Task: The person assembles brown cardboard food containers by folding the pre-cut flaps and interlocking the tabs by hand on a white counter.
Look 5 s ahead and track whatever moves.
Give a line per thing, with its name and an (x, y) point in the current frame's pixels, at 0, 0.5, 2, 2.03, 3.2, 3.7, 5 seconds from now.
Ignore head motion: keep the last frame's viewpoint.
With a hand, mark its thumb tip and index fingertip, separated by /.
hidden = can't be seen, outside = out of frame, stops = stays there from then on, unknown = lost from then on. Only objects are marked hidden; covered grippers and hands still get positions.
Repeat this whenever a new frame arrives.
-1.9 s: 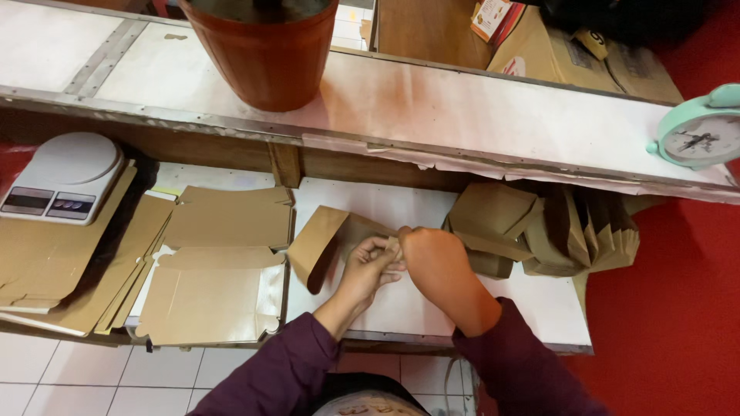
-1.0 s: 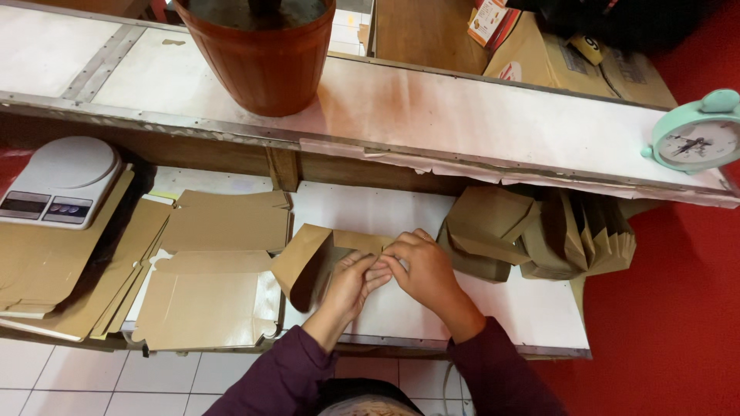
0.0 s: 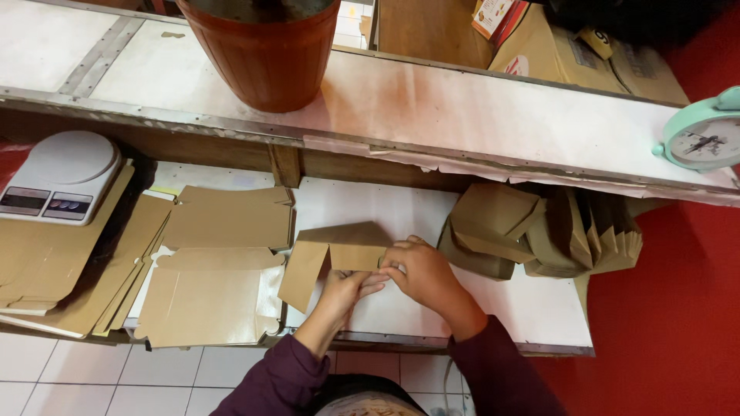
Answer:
folded cardboard food box: (333, 257) (330, 257) (318, 275) (318, 275) (321, 276) (330, 246) (364, 312)
left hand: (375, 277)/(377, 272) (376, 275)/(380, 275) (365, 283)/(369, 283) (366, 282)/(369, 282) (369, 285)/(374, 282) (360, 275)/(361, 288) (340, 280)/(347, 240)
right hand: (387, 277)/(390, 278) (378, 275)/(388, 278) (371, 283)/(376, 282) (371, 282)/(377, 281) (382, 275)/(376, 278) (369, 277)/(372, 252) (437, 273)/(415, 256)

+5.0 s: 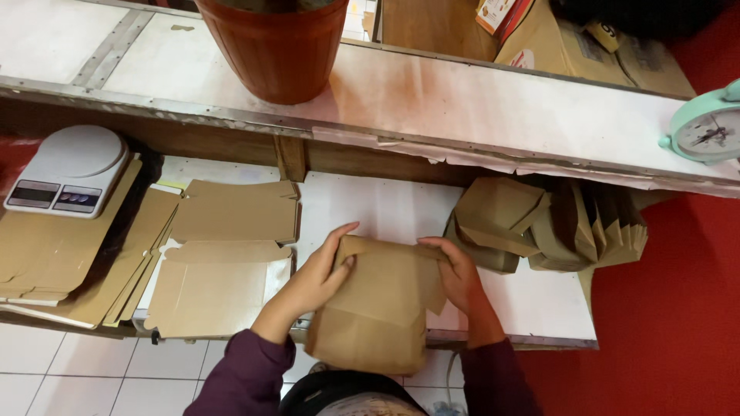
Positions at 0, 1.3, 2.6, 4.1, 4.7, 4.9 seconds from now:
folded cardboard food box: (372, 303) (379, 313) (371, 316) (396, 280) (467, 303) (482, 300)
nested pair of cardboard food boxes: (495, 222) (495, 222) (495, 222) (495, 222) (492, 249) (495, 250)
left hand: (349, 271)/(357, 231) (348, 257)/(349, 244) (346, 243)/(332, 268) (388, 275)/(393, 284) (438, 278)/(440, 288) (449, 274)/(448, 282)
right hand: (444, 266)/(422, 248) (431, 260)/(424, 253) (427, 254)/(427, 270) (545, 289)/(562, 264) (529, 273)/(524, 265) (527, 278)/(523, 269)

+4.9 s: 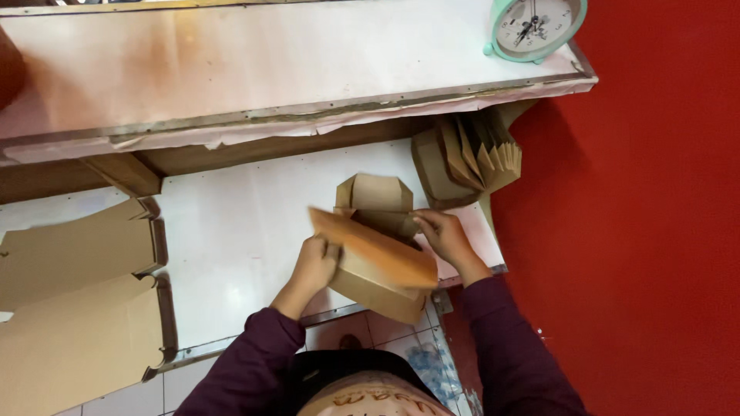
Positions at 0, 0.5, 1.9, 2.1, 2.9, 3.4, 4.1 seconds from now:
folded cardboard food box: (376, 263) (367, 261) (369, 240) (367, 241) (367, 240) (365, 243) (369, 253)
nested pair of cardboard food boxes: (377, 208) (373, 199) (368, 189) (367, 191) (368, 183) (368, 188) (375, 204)
left hand: (334, 249)/(339, 255) (335, 243)/(341, 249) (323, 245)/(318, 249) (320, 254)/(322, 247) (327, 256)/(329, 259) (325, 250)/(313, 230) (336, 249)/(325, 230)
right hand: (417, 226)/(412, 219) (411, 227)/(409, 220) (412, 246)/(413, 254) (406, 249)/(403, 260) (392, 261)/(400, 265) (406, 261)/(410, 259) (400, 253)/(400, 261)

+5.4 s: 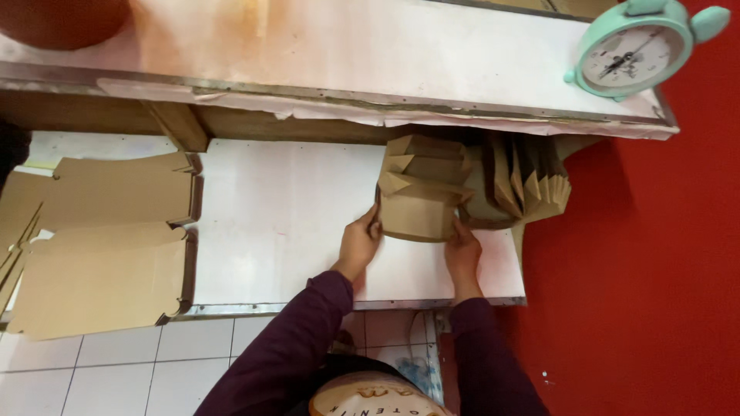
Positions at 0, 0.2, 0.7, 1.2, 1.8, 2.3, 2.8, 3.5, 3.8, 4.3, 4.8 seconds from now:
flat cardboard box blank: (113, 240) (113, 240) (113, 240) (113, 240) (116, 240) (141, 226) (274, 224) (244, 225) stops
flat cardboard box blank: hidden hidden hidden hidden hidden (49, 244) (49, 244) (49, 244) (49, 244) (49, 244) (79, 241)
left hand: (377, 229)/(378, 206) (379, 238)/(376, 212) (185, 284)/(201, 265) (87, 350)/(91, 315) (86, 327)/(102, 293) (138, 291)/(162, 271) (268, 301)/(285, 287) (126, 300)/(137, 275) (95, 350)/(101, 295) (82, 350)/(97, 296) (79, 325)/(99, 303)
right hand: (455, 240)/(458, 220) (468, 235)/(470, 223) (275, 273)/(253, 262) (127, 343)/(118, 302) (149, 303)/(145, 296) (171, 290)/(145, 277) (298, 295)/(279, 286) (133, 306)/(129, 271) (120, 348)/(115, 283) (122, 341)/(115, 285) (135, 308)/(138, 313)

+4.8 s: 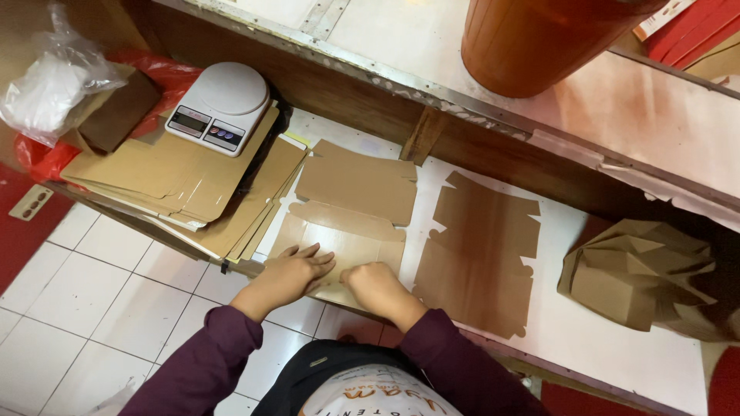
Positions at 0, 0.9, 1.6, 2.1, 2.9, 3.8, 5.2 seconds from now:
flat cardboard box blank: (349, 222) (390, 219) (480, 254) (481, 252) (481, 252) (481, 252) hidden
flat cardboard box blank: hidden hidden (347, 223) (347, 223) (347, 223) (347, 223) (490, 254)
left hand: (319, 289)/(332, 275) (369, 264)/(391, 249) (455, 331)/(469, 308) (391, 289)/(396, 276) (324, 316)/(327, 270) (328, 280)/(329, 274) (449, 327)/(474, 317)
right hand: (355, 289)/(355, 295) (421, 269)/(400, 261) (483, 330)/(478, 316) (409, 293)/(406, 270) (345, 315)/(344, 270) (356, 284)/(358, 284) (498, 343)/(484, 321)

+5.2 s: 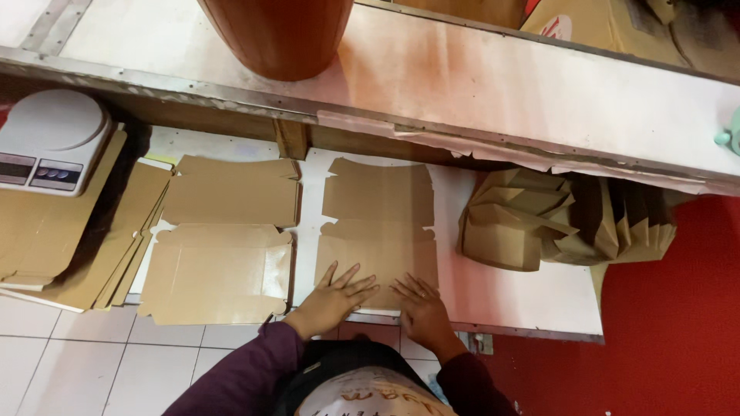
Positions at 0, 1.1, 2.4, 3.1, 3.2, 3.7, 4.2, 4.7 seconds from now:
flat cardboard box blank: (378, 231) (375, 239) (353, 236) (393, 218) (395, 214) (388, 254) (375, 254) (372, 252)
left hand: (357, 311)/(379, 295) (336, 257)/(318, 251) (301, 252)/(297, 234) (329, 221)/(321, 213) (329, 216)/(323, 206) (351, 263)/(336, 210) (416, 282)/(419, 251) (415, 282)/(419, 252)
right hand: (408, 314)/(390, 296) (437, 267)/(444, 257) (444, 239)/(473, 214) (455, 243)/(455, 244) (459, 227)/(487, 227) (445, 253)/(458, 243) (435, 256)/(445, 251) (435, 250)/(439, 242)

